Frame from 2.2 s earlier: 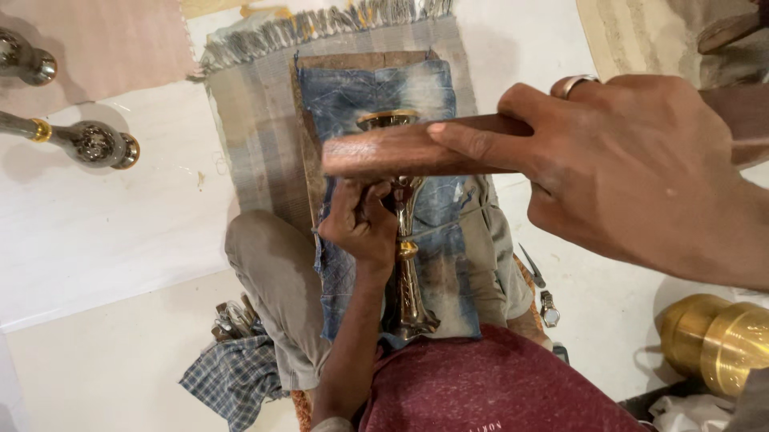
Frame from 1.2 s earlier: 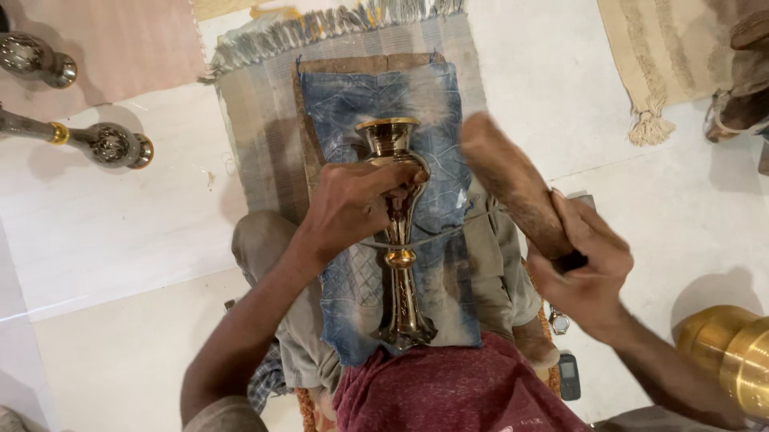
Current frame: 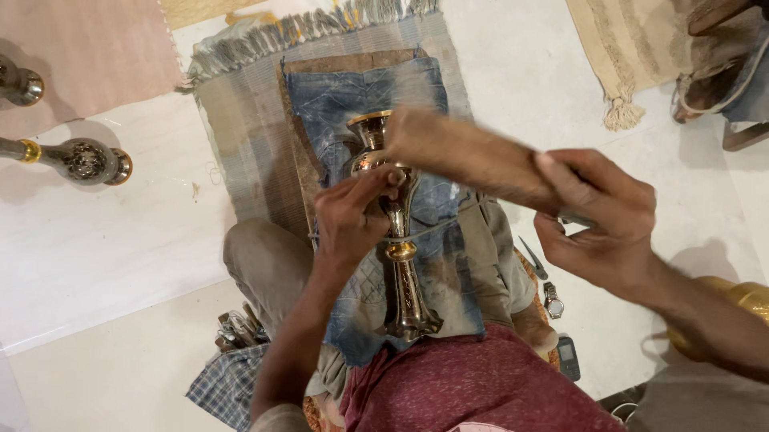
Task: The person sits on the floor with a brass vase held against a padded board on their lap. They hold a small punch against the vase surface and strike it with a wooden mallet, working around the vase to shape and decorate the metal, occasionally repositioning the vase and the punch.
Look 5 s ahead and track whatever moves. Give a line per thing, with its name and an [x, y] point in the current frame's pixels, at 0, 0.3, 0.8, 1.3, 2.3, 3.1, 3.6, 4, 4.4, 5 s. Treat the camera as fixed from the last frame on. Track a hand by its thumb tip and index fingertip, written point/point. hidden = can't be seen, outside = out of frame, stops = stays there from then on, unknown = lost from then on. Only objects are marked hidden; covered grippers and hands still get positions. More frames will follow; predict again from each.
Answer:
wooden mallet stick: [517, 175] [517, 175] [469, 181] [501, 181] [483, 281] [422, 342] [479, 268] [451, 217] [484, 211] [556, 239]
small metal punch: [390, 180] hidden hidden hidden [393, 166] [251, 298] [375, 188] [359, 212] [384, 210] [423, 206]
left hand: [372, 187]/[392, 171] [369, 204]/[374, 191] [365, 194]/[368, 199] [369, 206]/[377, 189] [382, 155]/[408, 149] [264, 293]/[247, 282] [368, 190]/[370, 173] [360, 211]/[362, 198] [393, 213]/[369, 197] [397, 193]/[421, 197]
right hand: [538, 194]/[523, 169] [526, 200]/[468, 177] [502, 196]/[447, 165] [506, 194]/[484, 173] [477, 291]/[490, 259] [448, 347]/[431, 318] [456, 302]/[461, 289] [477, 250]/[476, 201] [477, 206]/[431, 199] [520, 251]/[536, 244]

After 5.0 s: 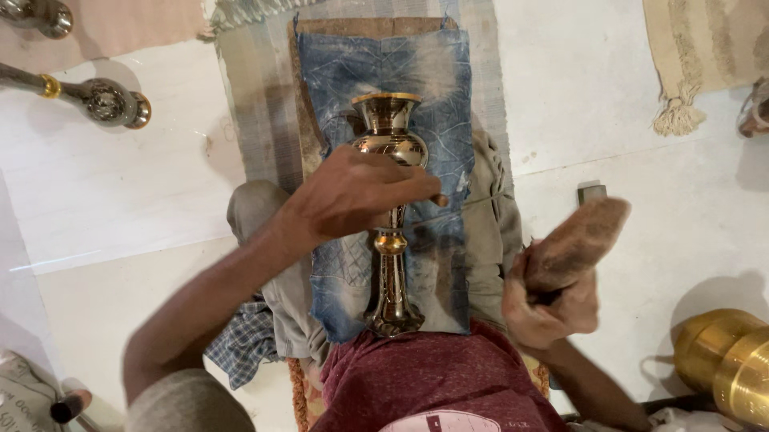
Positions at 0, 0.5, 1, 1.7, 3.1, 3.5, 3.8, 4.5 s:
wooden mallet stick: [565, 254] [496, 269] [522, 221] [501, 242] [525, 213] [520, 177] [514, 182] [468, 194]
small metal punch: [427, 197] [439, 209] [429, 178] [414, 131] [429, 159] [414, 158] [398, 168] [371, 192]
left hand: [401, 179]/[425, 187] [432, 181]/[460, 193] [385, 184]/[389, 183] [400, 151]/[423, 118] [403, 162]/[439, 151] [395, 172]/[414, 153] [380, 183]/[395, 165] [362, 187]/[363, 170]
right hand: [524, 259]/[540, 257] [486, 284]/[511, 266] [543, 237]/[538, 214] [462, 263]/[489, 244] [520, 257]/[554, 208] [545, 230]/[551, 171] [539, 231]/[553, 166] [503, 240]/[504, 183]

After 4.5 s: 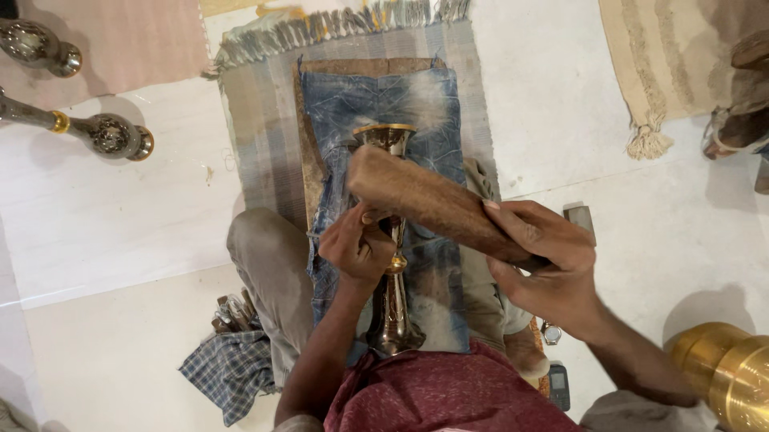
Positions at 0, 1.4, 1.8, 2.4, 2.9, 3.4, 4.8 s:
wooden mallet stick: [463, 216] [488, 274] [486, 282] [519, 267] [512, 251] [506, 218] [470, 208]
small metal punch: [370, 217] [429, 217] [432, 232] [429, 217] [421, 208] hidden [381, 211]
left hand: [362, 213]/[363, 196] [421, 211]/[434, 212] [423, 211]/[444, 219] [405, 196]/[430, 200] [406, 206]/[433, 203] [381, 220]/[394, 204] [370, 203]/[380, 187]
right hand: [497, 258]/[495, 205] [492, 309]/[507, 279] [478, 308]/[505, 279] [495, 294]/[531, 263] [521, 288]/[532, 253] [543, 247]/[533, 209] [475, 258]/[491, 206]

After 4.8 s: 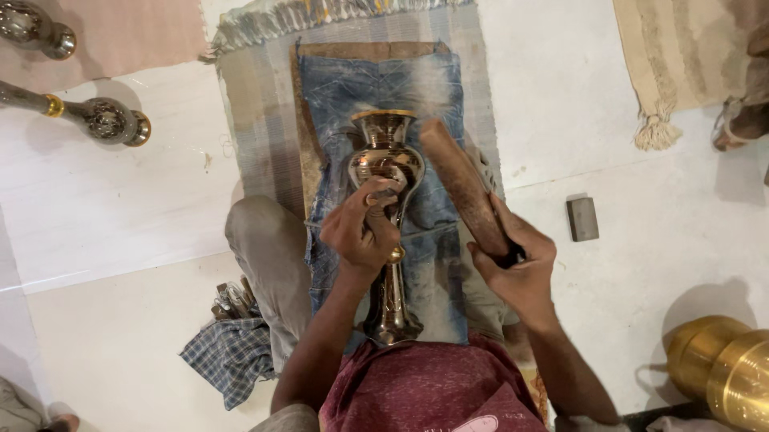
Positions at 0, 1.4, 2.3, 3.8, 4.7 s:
wooden mallet stick: [471, 198] [511, 235] [476, 266] [509, 265] [485, 232]
small metal punch: [380, 199] [426, 200] [424, 193] [422, 211] [419, 190]
left hand: [369, 191]/[379, 175] [395, 196]/[421, 191] [400, 182]/[434, 185] [402, 197]/[421, 189] [395, 184]/[429, 179]
right hand: [476, 248]/[493, 196] [506, 270]/[540, 225] [466, 303]/[497, 267] [511, 289]/[545, 260] [486, 284]/[507, 236]

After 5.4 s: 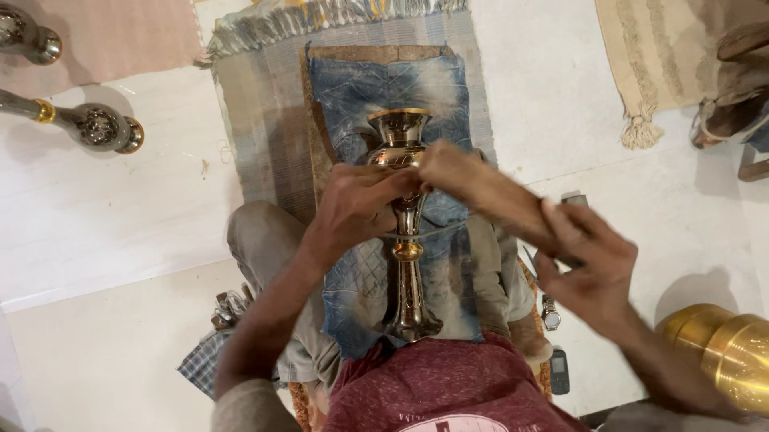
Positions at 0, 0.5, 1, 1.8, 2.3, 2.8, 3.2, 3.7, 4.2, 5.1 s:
wooden mallet stick: [514, 209] [517, 172] [465, 173] [443, 174] [466, 178] [480, 191] [463, 226] [509, 230] [509, 254] [502, 161]
small metal punch: [417, 188] hidden hidden hidden hidden [405, 165] [425, 167] [439, 180] [437, 192] [392, 172]
left hand: [399, 186]/[417, 177] [376, 200]/[382, 188] [372, 207]/[377, 206] [379, 195]/[383, 193] [383, 198]/[387, 193] [394, 161]/[401, 142] [396, 177]/[434, 153] [407, 172]/[453, 170] [414, 182]/[455, 188] [389, 182]/[400, 163]
right hand: [548, 256]/[554, 208] [545, 194]/[476, 165] [510, 193]/[408, 159] [474, 183]/[374, 169] [499, 191]/[394, 161] [468, 244]/[474, 203] [472, 275]/[483, 227] [490, 266]/[518, 228] [496, 278]/[535, 249] [530, 201]/[515, 138]

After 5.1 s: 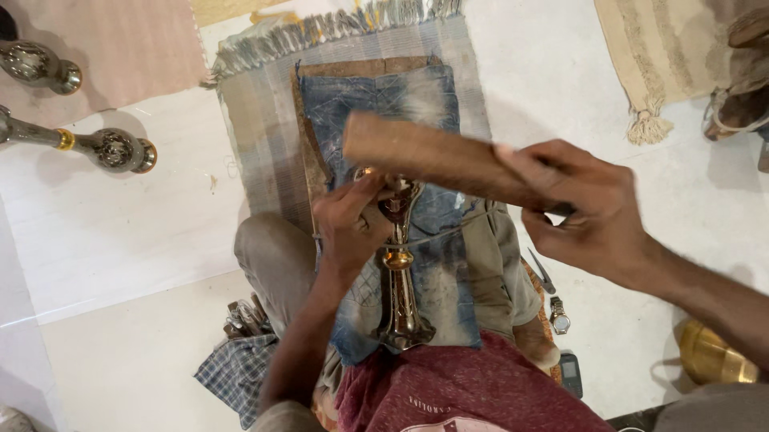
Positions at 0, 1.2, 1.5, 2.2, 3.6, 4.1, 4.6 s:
wooden mallet stick: [481, 170] [483, 194] [543, 242] [398, 375] [466, 221] [497, 223] [468, 209]
small metal punch: [382, 182] [404, 186] [418, 198] [300, 230] [385, 228] hidden hidden
left hand: [380, 192]/[389, 174] [381, 206]/[398, 192] [407, 195]/[416, 194] [310, 232]/[295, 219] [376, 232]/[377, 218] [381, 239]/[378, 227] [398, 244]/[399, 220]
right hand: [514, 208]/[489, 149] [511, 233]/[500, 191] [524, 259]/[551, 230] [407, 363]/[410, 335] [493, 264]/[491, 208] [501, 241]/[410, 228] [503, 228]/[482, 194]

